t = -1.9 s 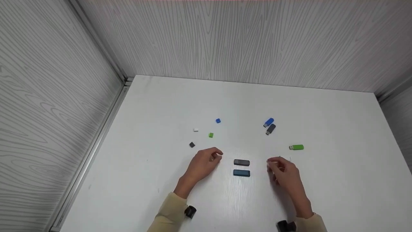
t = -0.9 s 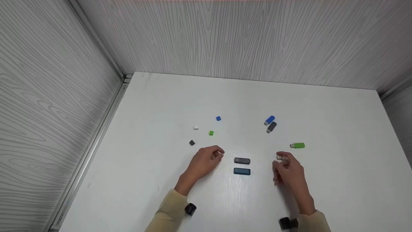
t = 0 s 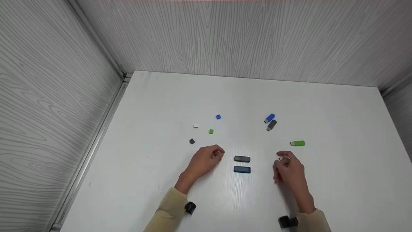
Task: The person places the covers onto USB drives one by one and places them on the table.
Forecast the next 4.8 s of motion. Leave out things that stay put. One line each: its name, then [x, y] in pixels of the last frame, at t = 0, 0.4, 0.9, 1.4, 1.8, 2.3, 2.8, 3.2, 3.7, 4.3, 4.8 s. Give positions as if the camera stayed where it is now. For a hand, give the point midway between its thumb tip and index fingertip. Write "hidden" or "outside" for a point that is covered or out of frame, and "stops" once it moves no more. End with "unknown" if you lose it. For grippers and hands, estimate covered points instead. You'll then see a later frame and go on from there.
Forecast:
left hand: [220, 151] [221, 151] [221, 153] [219, 152] [216, 148] [212, 142] [205, 133] [200, 128] [194, 123] stops

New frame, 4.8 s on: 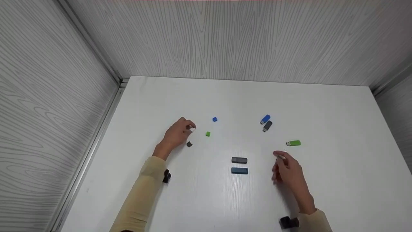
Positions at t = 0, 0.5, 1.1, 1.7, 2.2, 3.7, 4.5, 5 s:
white USB drive: [282, 158] [281, 156] [282, 155] [279, 157] [278, 155] [262, 150] [250, 148] [245, 150]
white USB cap: [192, 129] [192, 129] [192, 129] [190, 127] [190, 128] [216, 137] [230, 146] [235, 149]
left hand: [191, 126] [191, 126] [190, 125] [189, 125] [188, 125] [215, 135] [227, 143] [232, 147]
right hand: [273, 152] [282, 152] [282, 148] [280, 151] [280, 153] [266, 149] [251, 147] [247, 148]

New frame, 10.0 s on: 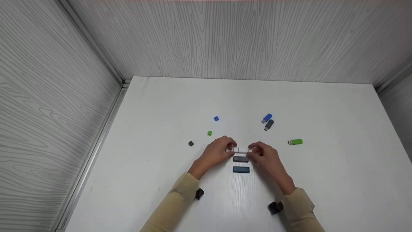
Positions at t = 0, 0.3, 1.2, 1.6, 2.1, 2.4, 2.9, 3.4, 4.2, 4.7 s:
left hand: [232, 146] [230, 145] [219, 139] [214, 134] [210, 131] [209, 130] [209, 129] [208, 130] [207, 134] [210, 128]
right hand: [246, 147] [248, 147] [273, 145] [283, 140] [292, 139] [296, 139] [299, 139] [296, 140] stops

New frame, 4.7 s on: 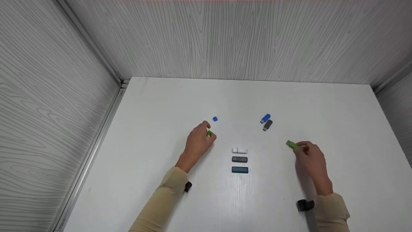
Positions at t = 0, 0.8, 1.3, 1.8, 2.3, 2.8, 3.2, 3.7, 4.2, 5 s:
green USB drive: [294, 146] [287, 145] [282, 145] [279, 145] [274, 143] [265, 143] [257, 142] [252, 142] [249, 143] [247, 145]
green USB cap: [209, 133] [209, 134] [212, 135] [214, 135] [220, 137] [226, 138] [230, 139] [233, 140] [236, 143] [238, 145]
left hand: [209, 129] [212, 130] [214, 131] [216, 133] [219, 135] [224, 136] [228, 137] [230, 139] [232, 142] [234, 144]
right hand: [294, 143] [287, 143] [284, 144] [280, 144] [275, 142] [267, 141] [259, 140] [254, 140] [250, 140] [247, 142]

